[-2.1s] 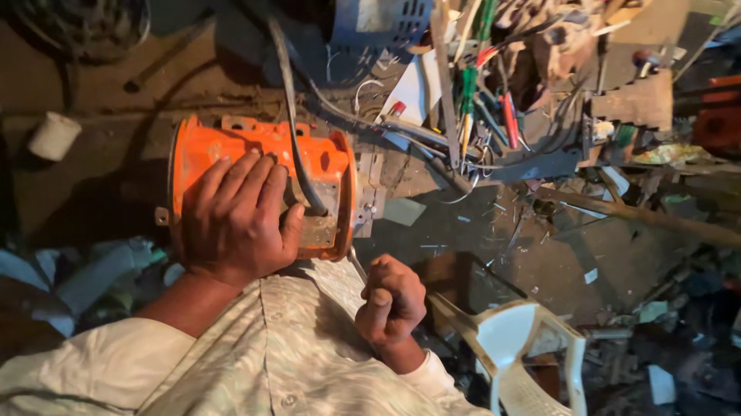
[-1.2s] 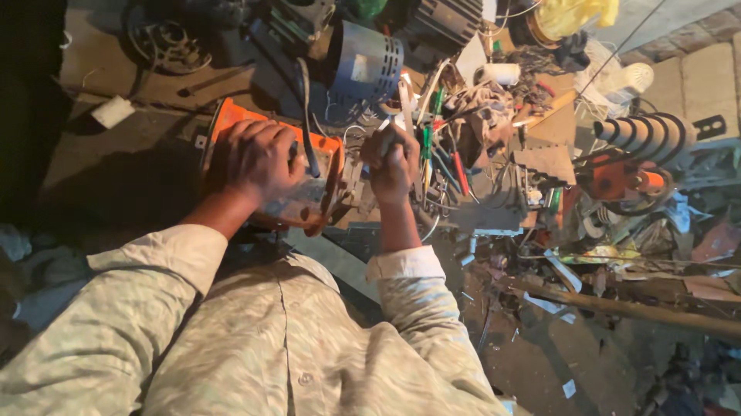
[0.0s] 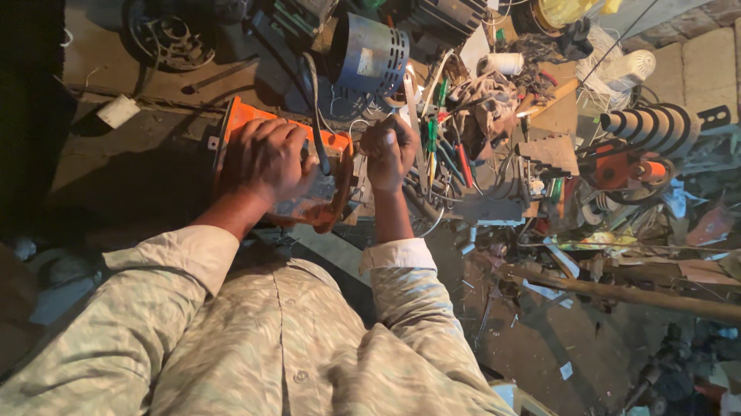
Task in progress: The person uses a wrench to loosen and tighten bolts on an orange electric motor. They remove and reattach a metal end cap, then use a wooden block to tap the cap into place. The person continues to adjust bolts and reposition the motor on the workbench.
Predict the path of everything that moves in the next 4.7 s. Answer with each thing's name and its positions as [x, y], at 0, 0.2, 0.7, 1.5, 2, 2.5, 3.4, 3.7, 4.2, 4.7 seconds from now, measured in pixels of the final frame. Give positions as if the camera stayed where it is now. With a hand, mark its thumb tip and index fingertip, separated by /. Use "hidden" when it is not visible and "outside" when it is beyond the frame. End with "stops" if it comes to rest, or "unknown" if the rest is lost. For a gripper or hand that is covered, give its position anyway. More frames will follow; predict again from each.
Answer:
orange electric motor with cable: [287, 165] [287, 164] [287, 166] [284, 172] [286, 174] [282, 173] [226, 163] [219, 158] [194, 177] [139, 215]
left hand: [312, 158]/[300, 143] [313, 155]/[301, 141] [307, 155]/[298, 139] [300, 169]/[295, 147] [243, 107]/[210, 89] [219, 117]/[206, 106] [147, 82]/[136, 88] [159, 76]/[139, 76] [128, 94]/[108, 115] [59, 120]/[65, 143]
right hand: [392, 135]/[385, 146] [400, 119]/[391, 137] [385, 84]/[383, 109] [337, 97]/[344, 115] [364, 168]/[360, 170] [369, 167]/[343, 165] [314, 155]/[328, 151] [301, 164]/[323, 163] [363, 164]/[354, 167] [356, 206]/[356, 200]

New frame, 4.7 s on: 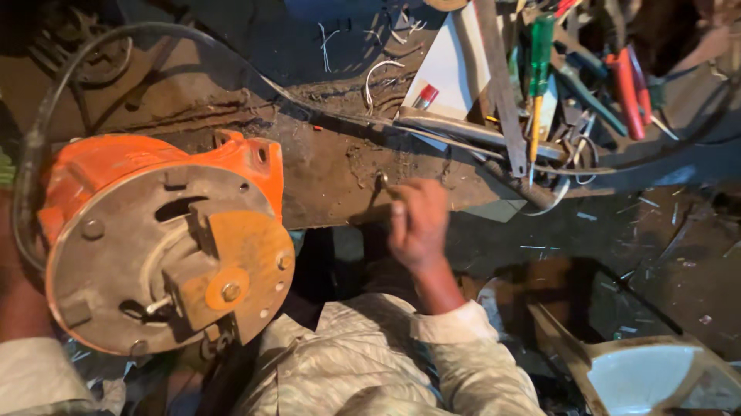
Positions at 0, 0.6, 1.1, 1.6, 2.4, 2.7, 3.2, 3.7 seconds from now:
orange electric motor with cable: [162, 237] [154, 244] [156, 231] [164, 217] [236, 195] [240, 226] [250, 202] [247, 213]
small silver open-ended wrench: [380, 187] [394, 162] [405, 157] stops
left hand: [24, 176]/[52, 191] [14, 194]/[44, 209] [35, 165]/[64, 179] [49, 155]/[78, 163] [115, 150]/[118, 145] [160, 211]/[134, 171] [196, 197]/[185, 176] [168, 193]/[149, 167]
right hand: [395, 198]/[395, 188] [417, 172]/[434, 156] [208, 309]/[243, 222] [208, 277]/[231, 186] [379, 200]/[384, 170] [365, 233]/[393, 150] [390, 216]/[383, 204] [371, 208]/[381, 155]

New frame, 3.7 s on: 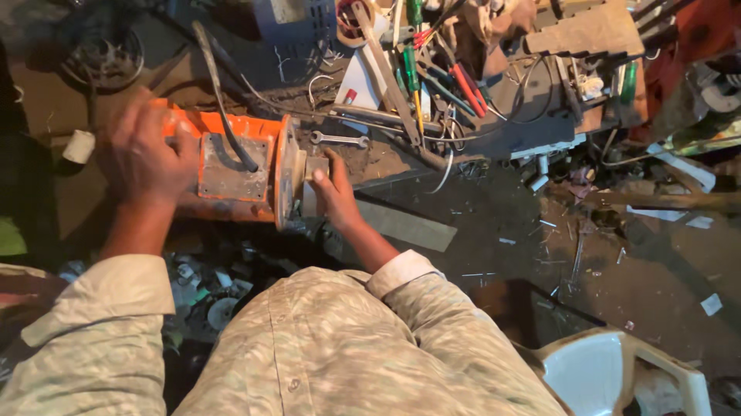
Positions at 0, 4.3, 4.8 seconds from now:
right hand: [319, 170]/[325, 145] outside outside

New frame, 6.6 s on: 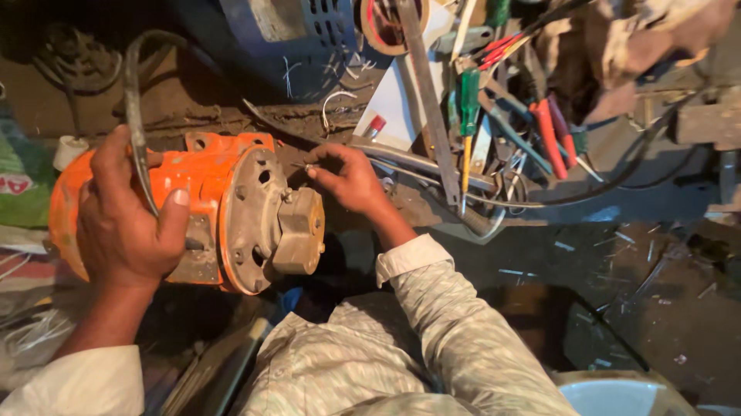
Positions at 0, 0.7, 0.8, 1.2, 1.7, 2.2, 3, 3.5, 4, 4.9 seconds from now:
small metal bolt: [300, 165] [292, 160] [296, 154] [297, 152] [300, 143] [297, 143] [302, 139] [310, 125] [303, 127] hidden
left hand: [180, 194]/[120, 134] [192, 186]/[129, 123] [196, 182]/[134, 120] [199, 176]/[137, 119] [200, 172]/[137, 115] [202, 171]/[143, 114] [207, 167]/[144, 105] [208, 162]/[145, 100] [208, 156]/[144, 97] [209, 148]/[146, 91]
right hand: [309, 172]/[311, 160] [298, 164]/[300, 156] [298, 162]/[300, 154] [301, 157]/[307, 148] [300, 140]/[310, 148] [298, 144]/[317, 153] [299, 144]/[314, 140] [310, 131]/[331, 144] [304, 133]/[316, 129] [300, 131]/[308, 125]

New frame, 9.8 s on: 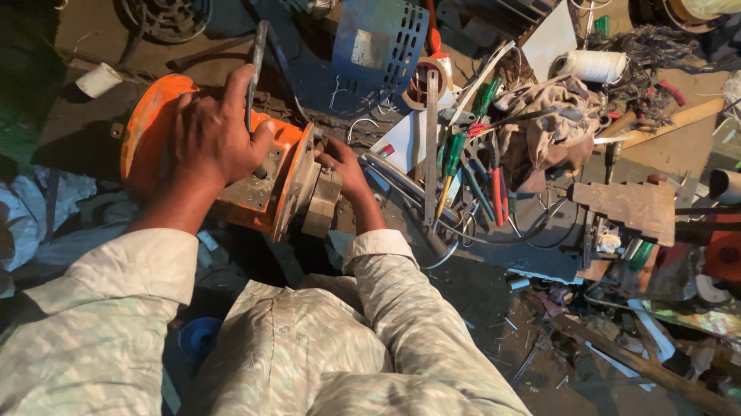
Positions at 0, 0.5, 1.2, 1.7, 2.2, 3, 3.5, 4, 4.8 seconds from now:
orange electric motor with cable: [228, 159] [226, 161] [258, 163] [216, 149] [205, 152] [175, 148] [167, 144] stops
small silver open-ended wrench: hidden hidden hidden hidden [337, 194] [339, 182] [341, 186] [296, 127] [286, 132]
left hand: [268, 123]/[245, 63] [264, 125]/[243, 66] [276, 121]/[260, 103] [194, 80]/[186, 71] [191, 81]/[181, 79] [145, 115]/[132, 101] [148, 113]/[131, 97] [163, 102]/[140, 84] [159, 104]/[144, 92]
right hand: [316, 147]/[313, 142] [341, 140]/[325, 148] [373, 159]/[348, 161] [341, 141]/[326, 148] [297, 152]/[293, 153] [346, 192]/[343, 175] [352, 194]/[349, 182] [313, 125]/[301, 118] [293, 136]/[302, 126]

